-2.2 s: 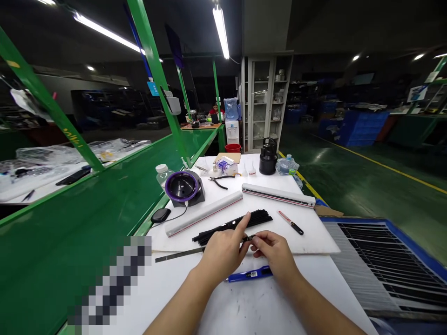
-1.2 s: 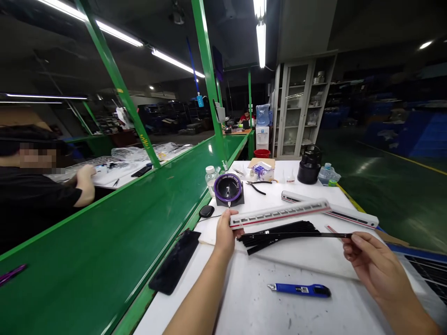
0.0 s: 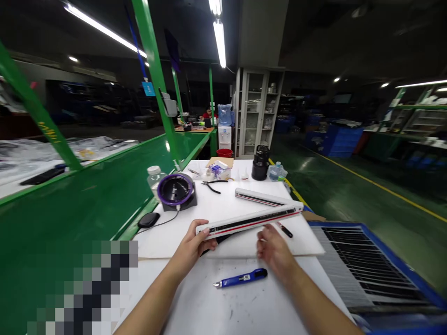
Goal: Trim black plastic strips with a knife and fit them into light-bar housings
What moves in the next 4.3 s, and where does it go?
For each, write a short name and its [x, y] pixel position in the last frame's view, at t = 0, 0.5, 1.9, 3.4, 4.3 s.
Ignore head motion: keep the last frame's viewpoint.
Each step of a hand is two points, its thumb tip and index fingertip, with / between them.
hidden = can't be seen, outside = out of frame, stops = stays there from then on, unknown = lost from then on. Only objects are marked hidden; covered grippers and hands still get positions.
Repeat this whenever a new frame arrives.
white light-bar housing with red stripe: [250, 221] [238, 222] [221, 220] [199, 218] [199, 218]
black plastic strip: [246, 222] [241, 222] hidden [245, 231] [252, 229]
left hand: [211, 228]/[208, 224] [205, 224]/[200, 220] [183, 223]/[180, 216] [217, 245]/[221, 238] [220, 246]/[227, 239]
right hand: [266, 228]/[265, 227] [284, 217]/[285, 228] unknown

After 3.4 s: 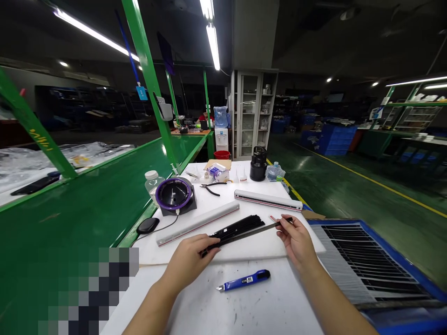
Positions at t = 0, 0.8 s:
right hand: [282, 219]/[283, 216] [271, 227]/[270, 228]

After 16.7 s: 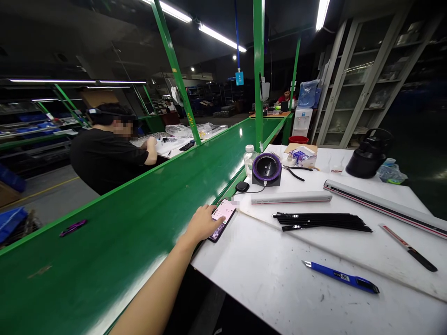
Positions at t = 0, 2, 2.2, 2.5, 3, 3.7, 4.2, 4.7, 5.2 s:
left hand: [224, 217]/[218, 209] [306, 210]/[305, 213] [305, 210]/[303, 212] [303, 209]/[301, 212] [300, 209]/[302, 211] [296, 208]/[299, 209] [292, 204]/[294, 204] [286, 204]/[288, 206] [285, 199]/[285, 198]

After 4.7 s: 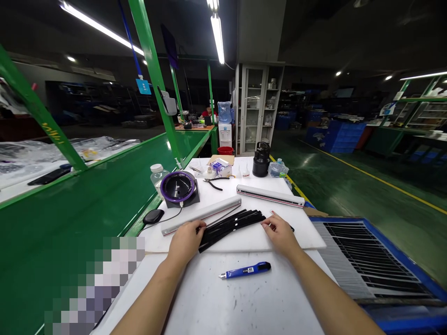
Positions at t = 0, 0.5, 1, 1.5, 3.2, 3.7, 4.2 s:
black plastic strip: hidden hidden [241, 223] [241, 224] hidden outside outside
blue utility knife: [247, 271] [247, 271] [247, 271] [247, 271] hidden outside outside
left hand: [202, 227]/[206, 227] [200, 222]/[201, 221] [218, 229]/[216, 228] [219, 230]/[217, 230] unknown
right hand: [262, 223]/[262, 226] [262, 222]/[263, 225] [272, 220]/[267, 215] [273, 217]/[270, 215] unknown

